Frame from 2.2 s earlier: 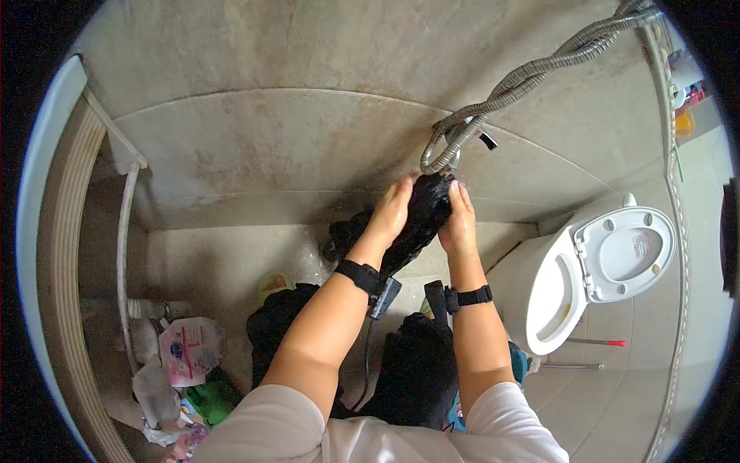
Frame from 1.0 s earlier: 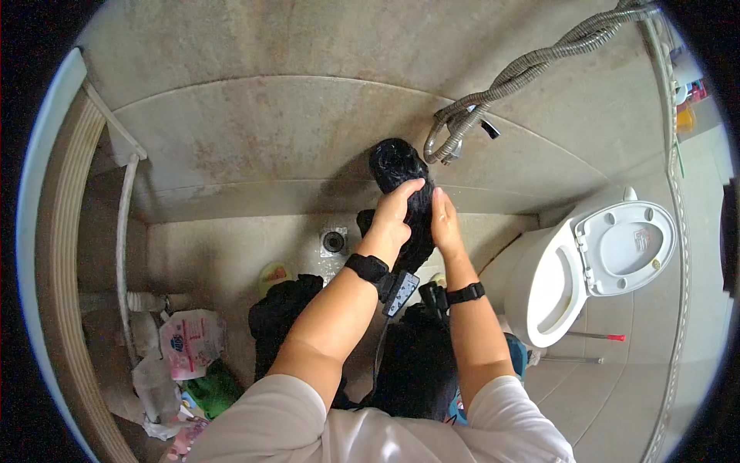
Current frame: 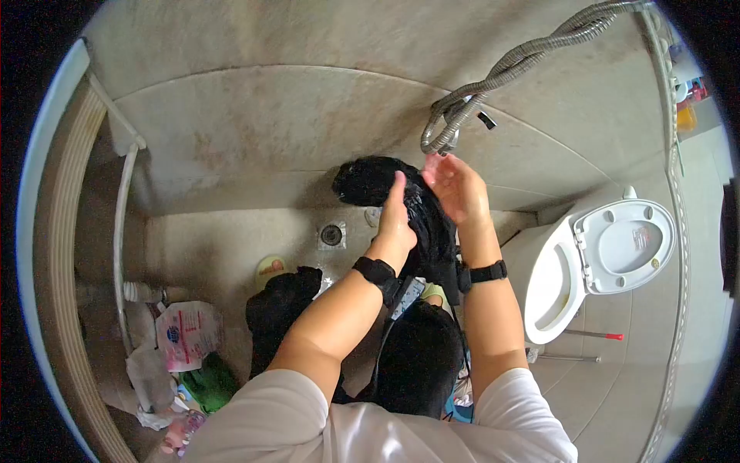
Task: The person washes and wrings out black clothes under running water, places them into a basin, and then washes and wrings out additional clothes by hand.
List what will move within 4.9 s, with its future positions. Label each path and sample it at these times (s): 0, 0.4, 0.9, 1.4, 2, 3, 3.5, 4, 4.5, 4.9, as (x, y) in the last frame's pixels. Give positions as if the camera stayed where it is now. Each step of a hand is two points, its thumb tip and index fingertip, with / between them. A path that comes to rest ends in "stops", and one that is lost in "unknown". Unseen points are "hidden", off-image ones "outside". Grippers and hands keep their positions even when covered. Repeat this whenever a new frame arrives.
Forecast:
black garment: (407, 203) (381, 183) (390, 201) (420, 205) (405, 207) (411, 219) (418, 197) (401, 217) (381, 337) (418, 318)
chrome faucet lever: (487, 120) (487, 120) (487, 120) (487, 120) (487, 120) (487, 120) (487, 120) (462, 135) (459, 142) (459, 142)
left hand: (400, 168)/(424, 174) (371, 152)/(397, 154) (420, 190)/(420, 189) (438, 208)/(430, 198) (398, 164)/(404, 174) (398, 189)/(385, 204) (408, 157)/(426, 161) (387, 174)/(411, 178) (370, 341)/(394, 339) (365, 382)/(374, 353)
right hand: (449, 154)/(434, 152) (428, 159)/(411, 156) (438, 157)/(422, 157) (428, 171)/(426, 163) (401, 152)/(420, 147) (433, 164)/(444, 156) (487, 144)/(506, 118) (476, 177)/(469, 162) (422, 301)/(395, 292) (410, 314)/(402, 310)

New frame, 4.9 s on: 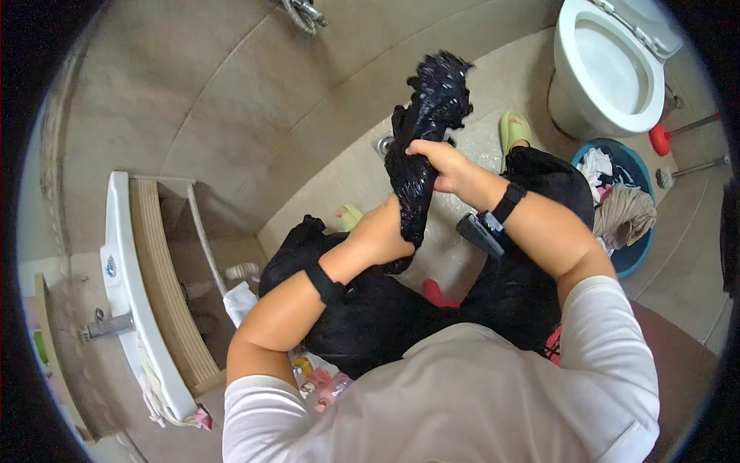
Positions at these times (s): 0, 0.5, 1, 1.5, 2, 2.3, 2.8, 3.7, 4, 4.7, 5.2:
black garment: (421, 145) (422, 149) (406, 126) (397, 145) (410, 147) (398, 171) (383, 146) (388, 131) (403, 118) (378, 156) (368, 142)
left hand: (407, 237)/(403, 202) (394, 207)/(391, 186) (379, 190)/(407, 191) (397, 189)/(397, 163) (422, 222)/(426, 206) (373, 164)/(394, 169) (342, 162)/(372, 152) (381, 187)/(403, 186) (424, 207)/(413, 195) (362, 157)/(383, 161) (333, 157)/(381, 127)
right hand: (407, 145)/(400, 147) (404, 145)/(404, 144) (399, 129)/(392, 116) (393, 141)/(386, 147) (402, 170)/(407, 156) (384, 147)/(394, 152) (408, 117)/(404, 155) (385, 106)/(373, 113) (387, 137)/(390, 128) (394, 111)/(382, 148) (426, 115)/(388, 140)

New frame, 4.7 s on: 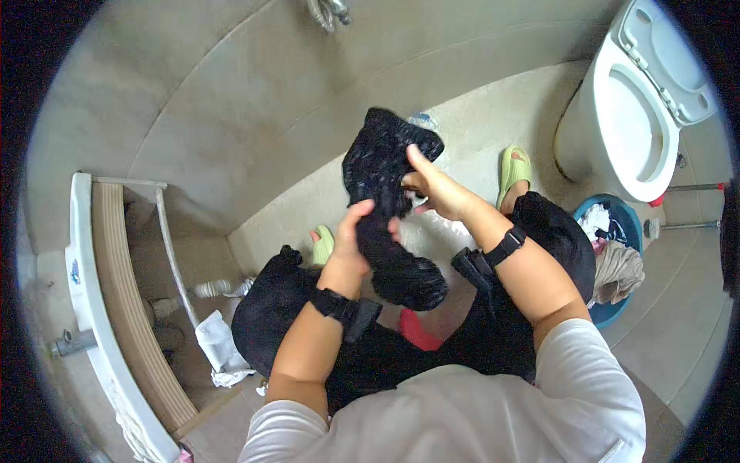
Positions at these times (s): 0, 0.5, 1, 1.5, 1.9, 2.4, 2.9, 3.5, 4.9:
black garment: (384, 197) (384, 193) (400, 200) (405, 200) (417, 207) (410, 225) (432, 191) (427, 170) (398, 148)
left hand: (367, 199)/(390, 204) (338, 207)/(401, 176) (421, 243)/(421, 232) (384, 189)/(417, 192) (395, 201)/(411, 205) (398, 208)/(410, 210) (420, 243)/(444, 257) (391, 226)/(382, 220) (334, 179)/(334, 165)
right hand: (411, 146)/(386, 182) (444, 154)/(394, 175) (405, 164)/(402, 150) (403, 183)/(414, 137) (406, 171)/(429, 121) (395, 195)/(402, 177) (416, 162)/(431, 130) (451, 132)/(460, 131) (475, 101)/(461, 97)

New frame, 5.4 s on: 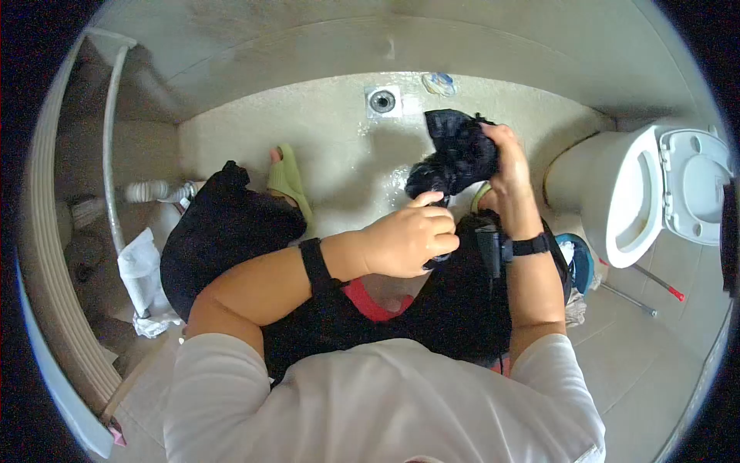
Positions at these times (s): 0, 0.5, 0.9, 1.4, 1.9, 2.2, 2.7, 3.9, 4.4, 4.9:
black garment: (454, 159) (424, 163) (470, 133) (480, 140) (479, 155) (445, 183) (443, 179) (466, 145) (453, 161) (479, 151)
left hand: (433, 262)/(446, 248) (419, 254)/(424, 248) (417, 177)/(414, 148) (401, 164)/(435, 182) (460, 189)/(478, 164) (431, 261)/(448, 250) (417, 256)/(437, 252) (425, 138)/(413, 115) (426, 201)/(431, 180) (446, 196)/(434, 186)
right hand: (485, 122)/(488, 127) (449, 130)/(462, 138) (535, 113)/(538, 126) (544, 132)/(551, 145) (493, 118)/(490, 121) (457, 137)/(465, 138) (456, 135)/(465, 122) (499, 118)/(482, 113) (491, 110)/(477, 106) (515, 116)/(519, 110)

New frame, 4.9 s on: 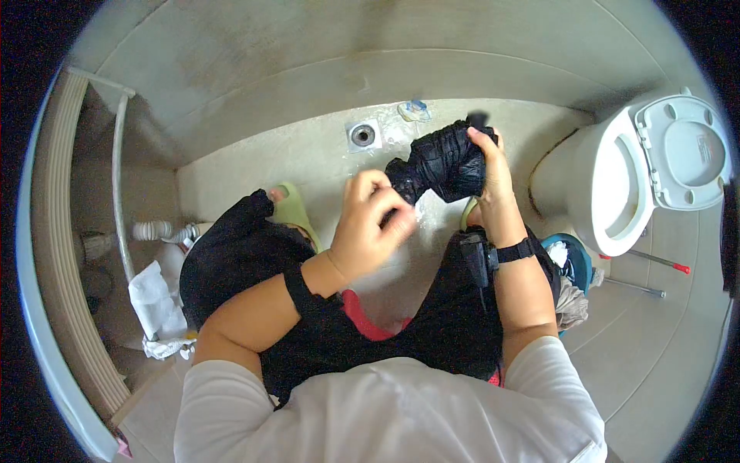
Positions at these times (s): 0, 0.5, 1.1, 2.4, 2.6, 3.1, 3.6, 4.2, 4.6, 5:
black garment: (439, 166) (446, 154) (433, 140) (415, 137) (438, 159) (402, 178) (399, 186) (394, 196) (392, 198) (404, 182)
left hand: (411, 210)/(400, 203) (375, 178)/(410, 214) (363, 131)/(363, 135) (365, 123)/(363, 100) (408, 189)/(421, 156) (410, 263)/(412, 255) (398, 259)/(396, 251) (405, 254)/(408, 250) (404, 253)/(405, 249) (381, 251)/(390, 247)
right hand: (471, 127)/(477, 121) (485, 125)/(501, 100) (499, 110)/(485, 102) (488, 120)/(468, 117) (467, 120)/(454, 123) (409, 135)/(413, 137) (410, 141)/(415, 142) (399, 147)/(408, 150) (400, 144)/(409, 151) (416, 136)/(420, 137)

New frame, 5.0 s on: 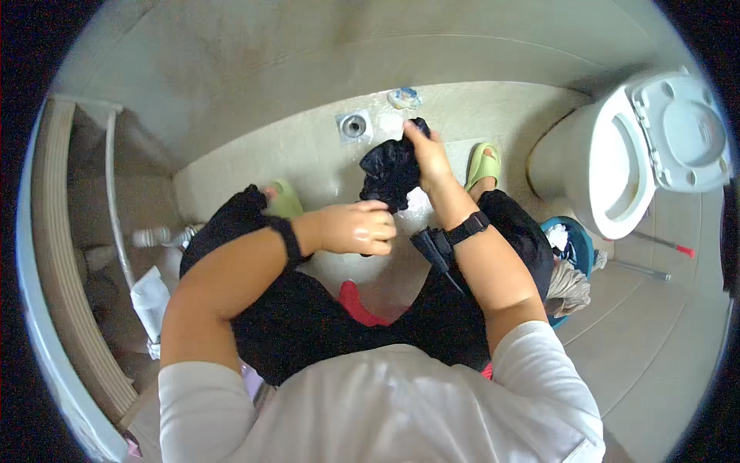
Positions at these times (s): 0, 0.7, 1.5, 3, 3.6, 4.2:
black garment: (391, 171) (565, 187) (552, 261) hidden hidden (566, 251)
bundle of white and pink clothes: hidden hidden hidden (89, 421) hidden (385, 165)
left hand: (371, 242)/(380, 238) (642, 220)/(614, 138) (516, 288)/(523, 263) unknown
right hand: (402, 124)/(407, 125) (561, 186)/(593, 174) (546, 274)/(553, 253) (323, 340)/(299, 291) (356, 336)/(331, 290) (490, 74)/(401, 36)

